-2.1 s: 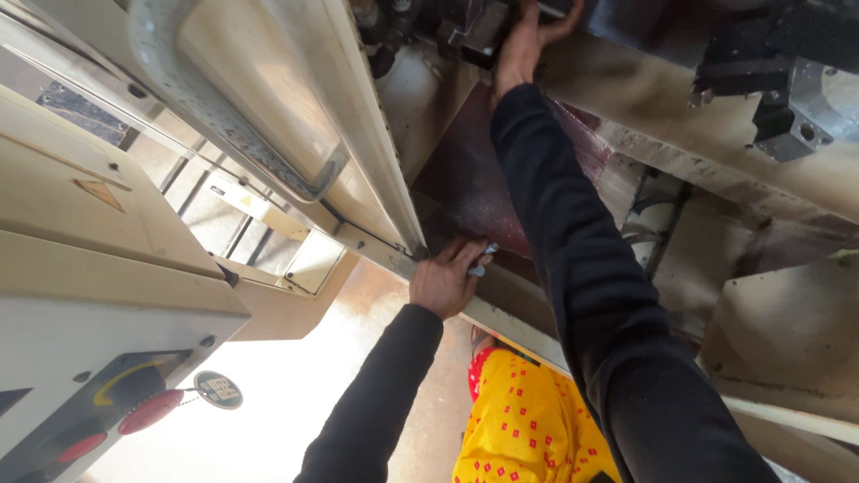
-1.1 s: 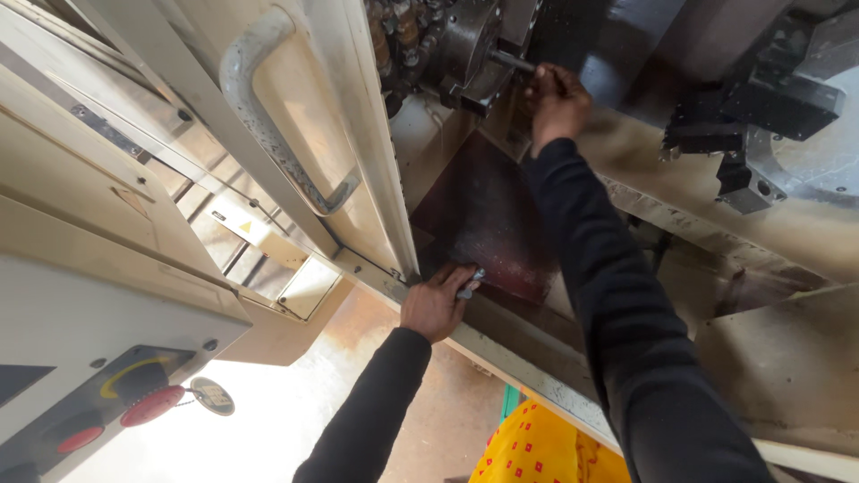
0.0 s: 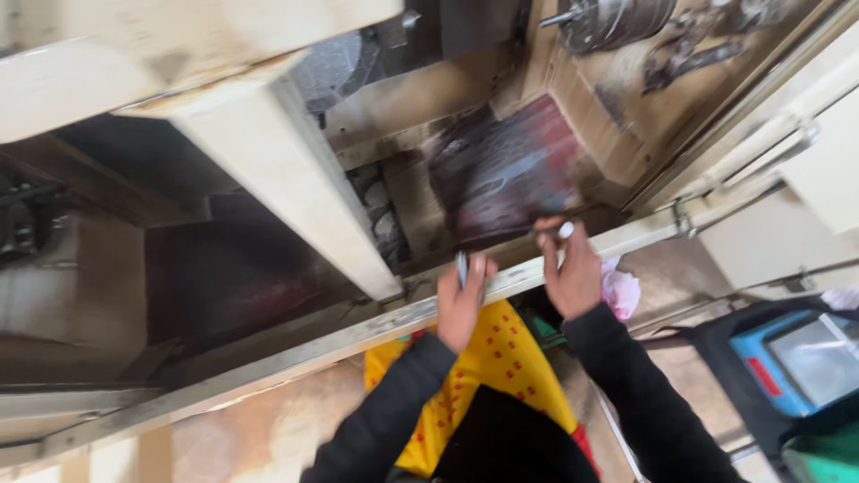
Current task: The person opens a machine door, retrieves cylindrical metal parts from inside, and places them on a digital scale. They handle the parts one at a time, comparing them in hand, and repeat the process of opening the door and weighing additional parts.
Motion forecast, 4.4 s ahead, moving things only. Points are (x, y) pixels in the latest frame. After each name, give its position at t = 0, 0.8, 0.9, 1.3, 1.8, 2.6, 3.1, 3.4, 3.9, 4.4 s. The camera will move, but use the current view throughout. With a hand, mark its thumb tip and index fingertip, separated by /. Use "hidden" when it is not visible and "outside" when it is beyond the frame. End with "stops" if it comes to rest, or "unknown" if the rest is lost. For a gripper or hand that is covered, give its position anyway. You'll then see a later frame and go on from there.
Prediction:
cylindrical steel rod: (565, 233) (583, 218) (586, 214) hidden hidden hidden hidden (576, 15) stops
cylindrical steel rod: (462, 270) (482, 119) (479, 159) (481, 275) (488, 277) (486, 262) (490, 267) (492, 270) (500, 286) (502, 284)
cylindrical steel rod: (558, 19) (508, 101) (509, 148) hidden hidden hidden hidden hidden hidden hidden
left hand: (479, 260)/(492, 275) (462, 91)/(473, 91) (478, 124)/(482, 137) (481, 282)/(482, 265) (487, 284)/(486, 265) (485, 270)/(482, 251) (488, 277)/(485, 257) (491, 278)/(487, 259) (497, 295)/(491, 275) (499, 292)/(497, 276)
right hand: (548, 241)/(552, 233) (556, 238)/(567, 228) (558, 231)/(570, 218) (572, 130)/(579, 102) (601, 19)/(600, 22) (609, 42)/(613, 42) (600, 47)/(607, 45) (591, 55)/(599, 53) (591, 50)/(601, 48) (587, 58)/(601, 55)

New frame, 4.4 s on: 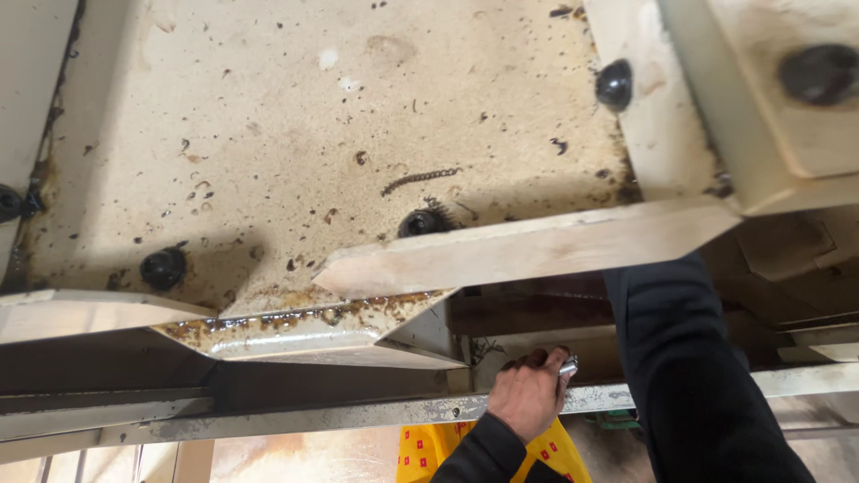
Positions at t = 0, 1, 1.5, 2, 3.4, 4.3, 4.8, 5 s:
cream sliding machine door with handle: hidden (35, 438) (35, 438) (35, 438) (64, 339) (220, 271) (263, 267) (263, 267)
cream sliding machine door with handle: hidden outside (781, 297) (573, 323) (554, 281) (621, 286) (600, 274) (600, 274)
cylindrical steel rod: (568, 366) (552, 336) (547, 348) (320, 460) outside (379, 419) (400, 417) (473, 425)
cylindrical steel rod: hidden hidden hidden hidden outside (399, 405) (408, 400) (482, 422)
left hand: (563, 375)/(562, 354) (553, 343)/(546, 323) (548, 355)/(554, 334) (327, 465)/(315, 441) outside (420, 422)/(425, 399) (426, 402)/(433, 385) (474, 397)/(486, 387)
right hand: (694, 105)/(712, 102) outside (810, 326)/(828, 305) (548, 327)/(577, 295) (492, 328)/(513, 308) (463, 350)/(462, 329) (493, 401)/(502, 358) (485, 454)/(489, 423)

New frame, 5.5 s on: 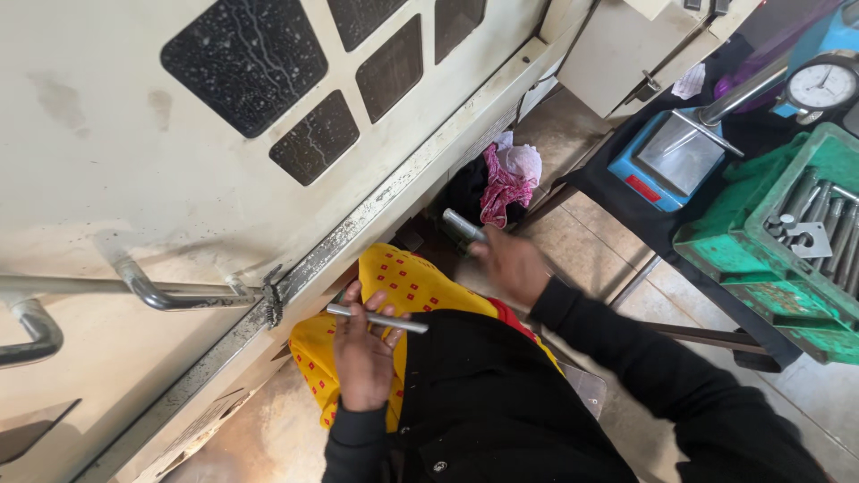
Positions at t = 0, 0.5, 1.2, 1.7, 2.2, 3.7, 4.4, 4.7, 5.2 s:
cylindrical steel rod: (377, 318) (374, 318) (379, 320) (402, 299) (412, 290) (416, 281) (480, 255) (455, 267) (439, 268)
cylindrical steel rod: (464, 227) (697, 138) (715, 153) (721, 142) (733, 135) (735, 122) (526, 217) (725, 135) (715, 140)
left hand: (353, 310)/(359, 290) (366, 308)/(366, 281) (374, 309)/(370, 282) (396, 285)/(398, 262) (407, 274)/(410, 253) (413, 263)/(416, 247) (478, 234)/(489, 221) (451, 245)/(463, 235) (433, 246)/(444, 236)
right hand: (475, 256)/(478, 243) (667, 153)/(676, 159) (674, 171)/(690, 166) (680, 161)/(697, 161) (690, 154)/(704, 154) (691, 135)/(700, 141) (528, 234)/(528, 223) (690, 151)/(707, 148) (675, 163)/(696, 160)

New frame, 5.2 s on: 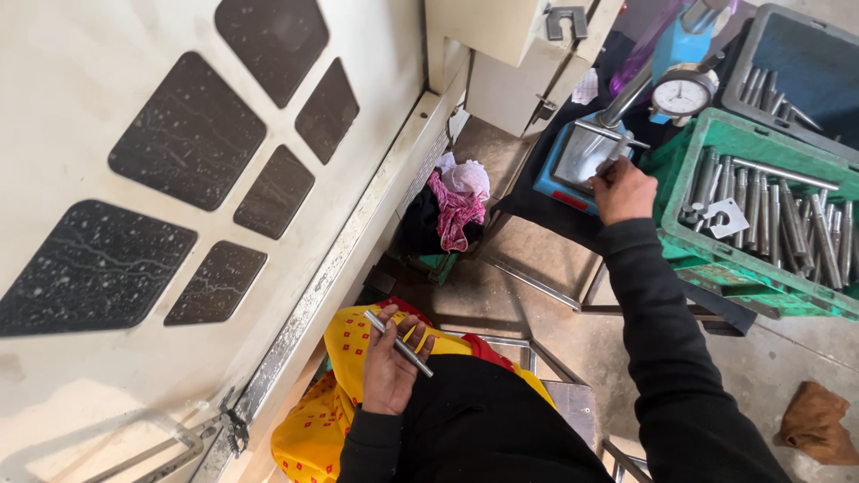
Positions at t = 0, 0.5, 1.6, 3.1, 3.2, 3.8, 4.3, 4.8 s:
cylindrical steel rod: (399, 343) (395, 345) (395, 348) (416, 352) (421, 357) (377, 348) (376, 380) (351, 415)
cylindrical steel rod: (613, 154) (623, 162) (634, 141) (623, 150) (623, 150) (623, 150) (623, 150) hidden
square slotted metal gauge plate: (725, 219) (725, 219) (725, 219) hidden (502, 285) (390, 361) (379, 405) (360, 409)
left hand: (387, 323)/(395, 310) (386, 326)/(393, 312) (384, 327)/(391, 314) (399, 334)/(414, 317) (399, 340)/(419, 323) (380, 370)/(383, 352) (363, 402)/(380, 398) (333, 413)/(343, 395)
right hand: (591, 179)/(607, 172) (593, 184)/(607, 178) (604, 163)/(617, 160) (634, 217)/(634, 222) (528, 298)/(501, 268) (399, 373)/(390, 363) (383, 395)/(385, 389) (374, 418)/(358, 404)

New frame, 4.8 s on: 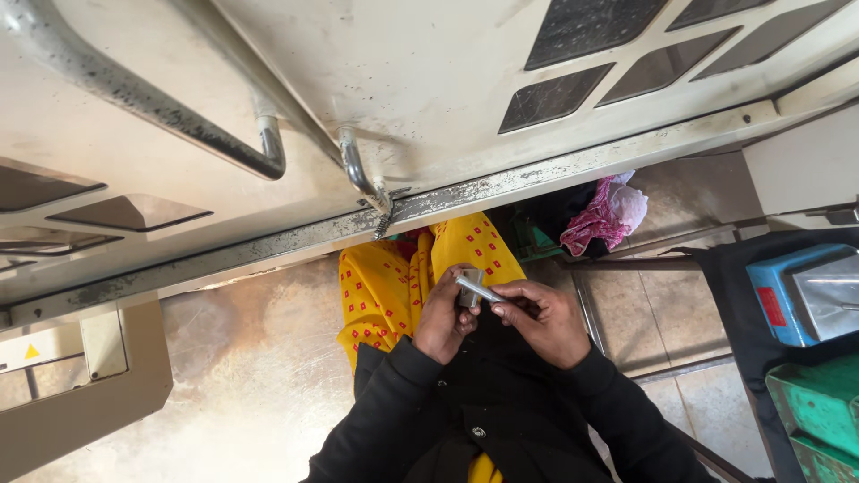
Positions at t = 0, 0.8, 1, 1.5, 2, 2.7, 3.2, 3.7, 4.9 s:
cylindrical steel rod: (481, 290) (493, 340) (479, 296) (480, 302) (452, 300) (511, 288) outside (851, 373) (455, 300)
cylindrical steel rod: hidden hidden hidden hidden hidden hidden outside outside (502, 291)
square slotted metal gauge plate: (470, 290) (464, 285) (472, 296) (474, 295) (453, 296) (440, 289) (457, 279) (465, 281) (460, 303)
left hand: (457, 273)/(473, 269) (451, 262)/(466, 268) (461, 268)/(477, 278) (459, 268)/(476, 279) (442, 269)/(461, 282) (424, 264)/(435, 272) (435, 257)/(447, 267) (445, 260)/(457, 272) (450, 278)/(469, 289)
right hand: (497, 310)/(493, 289) (499, 337)/(497, 328) (502, 314)/(496, 306) (473, 321)/(491, 309) (468, 315)/(460, 318) (511, 298)/(509, 293) outside outside (478, 311)/(474, 318)

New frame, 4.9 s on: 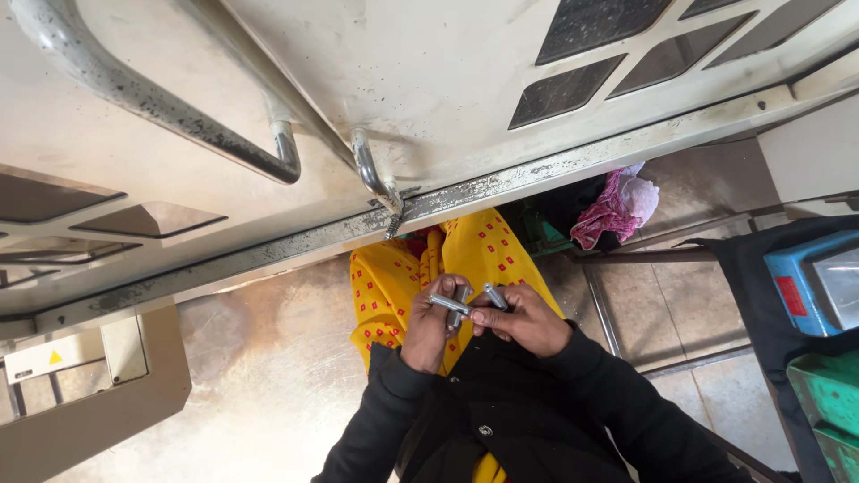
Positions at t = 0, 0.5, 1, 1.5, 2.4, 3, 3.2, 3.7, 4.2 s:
cylindrical steel rod: (452, 305) (471, 306) (457, 316) (540, 322) outside outside outside outside outside
cylindrical steel rod: (495, 297) (487, 298) (479, 313) (565, 313) outside outside outside outside outside
square slotted metal gauge plate: (458, 307) (440, 308) (454, 324) (503, 335) outside stops
left hand: (447, 282)/(467, 293) (433, 280)/(452, 284) (455, 285)/(471, 298) (537, 304)/(547, 298) (513, 295)/(526, 293) (417, 278)/(430, 276) (462, 273)/(472, 267) outside outside
right hand: (475, 315)/(472, 322) (463, 324)/(477, 303) (469, 328)/(470, 328) (543, 324)/(538, 326) outside outside outside outside outside

